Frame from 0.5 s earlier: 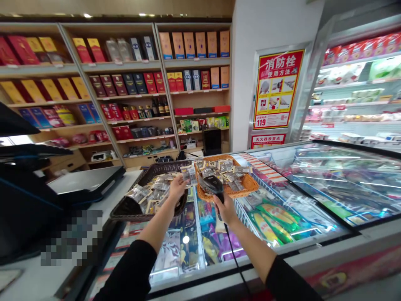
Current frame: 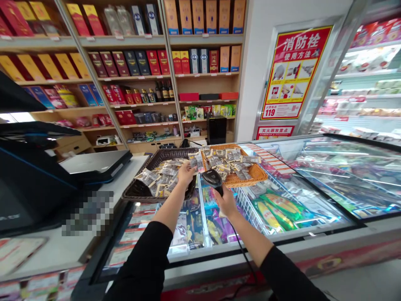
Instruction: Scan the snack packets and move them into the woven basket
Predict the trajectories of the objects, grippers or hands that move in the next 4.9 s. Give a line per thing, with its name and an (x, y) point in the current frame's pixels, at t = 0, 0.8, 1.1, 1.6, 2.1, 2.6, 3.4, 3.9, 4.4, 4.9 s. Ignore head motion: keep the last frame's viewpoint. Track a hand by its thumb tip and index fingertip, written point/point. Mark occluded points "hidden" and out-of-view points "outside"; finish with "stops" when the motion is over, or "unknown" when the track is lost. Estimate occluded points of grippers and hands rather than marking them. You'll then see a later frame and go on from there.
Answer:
black handheld barcode scanner: (214, 181) (224, 179) (241, 173) (249, 175) (236, 175) (214, 182) (214, 182) (216, 182) (216, 183) (206, 181)
clear snack packet with tan edges: (197, 163) (167, 169) (167, 172) hidden hidden hidden hidden hidden hidden hidden
clear snack packet with tan edges: hidden hidden hidden (216, 163) (205, 161) (196, 164) (196, 163) (196, 164) (196, 165) (165, 165)
left hand: (198, 166)/(196, 163) (167, 171)/(161, 165) (197, 168)/(200, 163) (223, 175)/(219, 169) (205, 162)/(204, 161) (196, 165)/(193, 163) (196, 166)/(191, 161) (194, 166)/(190, 161) (194, 167)/(189, 161) (163, 163)/(160, 161)
right hand: (213, 190)/(214, 192) (223, 184)/(223, 191) (237, 177)/(238, 185) (247, 178)/(246, 184) (233, 181)/(234, 186) (213, 190)/(213, 192) (214, 191)/(214, 195) (216, 191)/(215, 196) (215, 191)/(216, 198) (205, 188)/(207, 195)

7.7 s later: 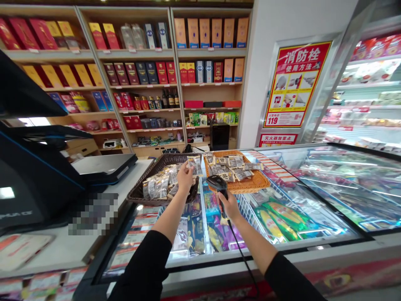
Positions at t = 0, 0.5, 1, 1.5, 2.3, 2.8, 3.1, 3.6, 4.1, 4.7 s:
black handheld barcode scanner: (219, 186) (224, 179) (254, 178) (251, 180) (215, 187) (215, 187) (217, 187) (221, 185) (244, 177) (245, 181)
clear snack packet with tan edges: (194, 165) (181, 169) hidden hidden hidden hidden hidden hidden hidden hidden
clear snack packet with tan edges: hidden hidden (222, 168) (224, 168) (198, 169) (198, 169) (198, 169) (179, 166) hidden hidden
left hand: (193, 167)/(190, 162) (192, 173)/(195, 167) (224, 181)/(229, 173) (226, 172)/(225, 173) (198, 170)/(199, 167) (198, 171)/(198, 167) (197, 171)/(198, 168) (181, 169)/(180, 166) (213, 170)/(213, 168) (225, 177)/(217, 169)
right hand: (218, 191)/(220, 198) (224, 184)/(224, 190) (252, 183)/(250, 191) (249, 184)/(248, 191) (214, 194)/(215, 199) (215, 194)/(216, 201) (217, 195)/(217, 202) (220, 193)/(220, 200) (240, 183)/(241, 190) (243, 185)/(243, 191)

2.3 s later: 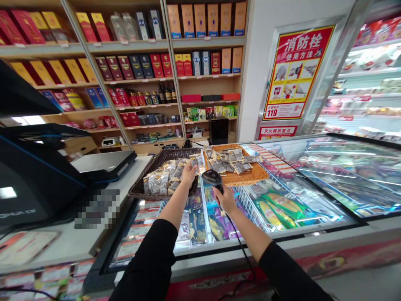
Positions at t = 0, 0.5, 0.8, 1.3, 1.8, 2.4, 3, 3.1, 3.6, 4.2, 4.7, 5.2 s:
black handheld barcode scanner: (214, 181) (215, 180) (216, 180) (220, 179) (243, 170) (244, 173) (231, 175) (223, 176) (216, 181) (225, 178) (254, 172) (252, 172)
clear snack packet with tan edges: (197, 163) (197, 163) (197, 163) (178, 161) hidden hidden hidden hidden hidden hidden hidden hidden
clear snack packet with tan edges: hidden hidden hidden hidden hidden (214, 161) (208, 160) (203, 161) (194, 166) (170, 166) hidden hidden
left hand: (197, 164)/(198, 161) (197, 165)/(198, 162) (196, 165)/(197, 162) (180, 164)/(179, 161) (212, 164)/(212, 162) (224, 170)/(216, 163) (207, 161)/(203, 161) (201, 162)/(198, 161) (196, 164)/(194, 163) (180, 167)/(178, 159) (230, 176)/(232, 174) (226, 174)/(227, 171)
right hand: (213, 187)/(215, 192) (214, 187)/(216, 194) (216, 188)/(217, 194) (219, 185)/(220, 193) (239, 175)/(240, 182) (242, 178)/(242, 183) (230, 181)/(231, 187) (223, 184)/(224, 188) (216, 189)/(217, 194) (223, 184)/(225, 190) (251, 176)/(251, 184) (250, 177)/(250, 184)

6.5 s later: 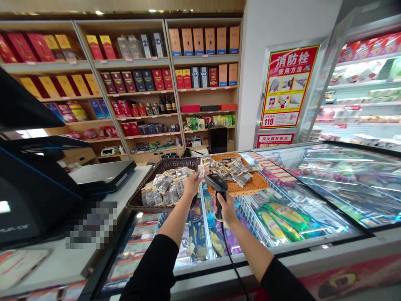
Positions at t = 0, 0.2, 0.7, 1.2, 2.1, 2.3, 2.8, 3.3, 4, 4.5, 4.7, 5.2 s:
black handheld barcode scanner: (218, 186) (218, 186) (219, 187) (247, 180) (259, 180) (251, 183) (221, 188) (222, 188) (256, 180) (261, 181) (257, 182) (220, 189)
clear snack packet with tan edges: (203, 171) (204, 169) (204, 170) (175, 175) hidden hidden hidden hidden hidden hidden hidden hidden
clear snack packet with tan edges: hidden hidden hidden hidden (234, 176) (226, 174) (203, 171) (203, 171) (183, 174) (183, 174) (183, 174) hidden
clear snack packet with tan edges: hidden hidden hidden hidden hidden hidden hidden hidden hidden (236, 175) (222, 170) (201, 170)
left hand: (201, 179)/(203, 173) (201, 179)/(203, 173) (200, 179)/(202, 175) (179, 182)/(185, 173) (238, 179)/(235, 176) unknown
right hand: (217, 192)/(216, 198) (218, 194)/(216, 198) (218, 196)/(218, 206) (244, 184)/(245, 192) (256, 184)/(256, 192) (248, 187)/(248, 195) (220, 195)/(220, 199) (222, 195)/(223, 202) (252, 184)/(252, 192) (259, 186)/(260, 193) (256, 187)/(256, 194) (220, 197)/(222, 202)

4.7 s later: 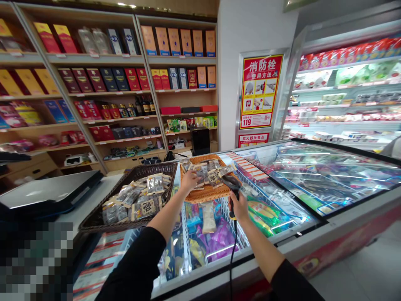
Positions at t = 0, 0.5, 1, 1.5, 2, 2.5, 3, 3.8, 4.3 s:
black handheld barcode scanner: (231, 185) (194, 197) (195, 197) (207, 192) (233, 186) (233, 187) (220, 191) (200, 193) (197, 196)
clear snack packet with tan edges: (199, 175) (176, 178) (177, 179) (161, 182) hidden hidden hidden hidden hidden
clear snack packet with tan edges: hidden hidden hidden hidden (209, 176) (206, 176) (194, 179) (181, 178) (181, 179)
left hand: (201, 179)/(198, 175) (175, 182)/(171, 182) (175, 183)/(173, 180) (160, 185)/(160, 173) (215, 182)/(211, 178) (208, 179)/(208, 176) (196, 184)/(193, 181) (181, 180)/(180, 180) (178, 182)/(178, 179)
right hand: (230, 190)/(231, 197) (193, 205)/(196, 210) (194, 206)/(196, 210) (206, 198)/(208, 205) (231, 190)/(231, 198) (231, 190)/(231, 198) (218, 196)/(220, 202) (201, 202)/(204, 208) (196, 207)/(198, 213)

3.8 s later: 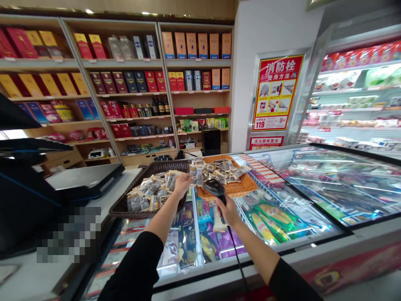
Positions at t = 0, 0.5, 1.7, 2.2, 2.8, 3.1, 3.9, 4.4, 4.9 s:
black handheld barcode scanner: (216, 190) (213, 193) (236, 186) (220, 191) (220, 193) stops
clear snack packet with tan edges: hidden hidden (214, 176) (209, 176) (202, 175) (180, 174) (193, 188) hidden hidden
left hand: (196, 176)/(195, 177) (194, 178)/(193, 176) (216, 185)/(214, 179) unknown
right hand: (217, 198)/(218, 204) (212, 202)/(213, 209) (233, 190)/(233, 197) (220, 201)/(221, 206) stops

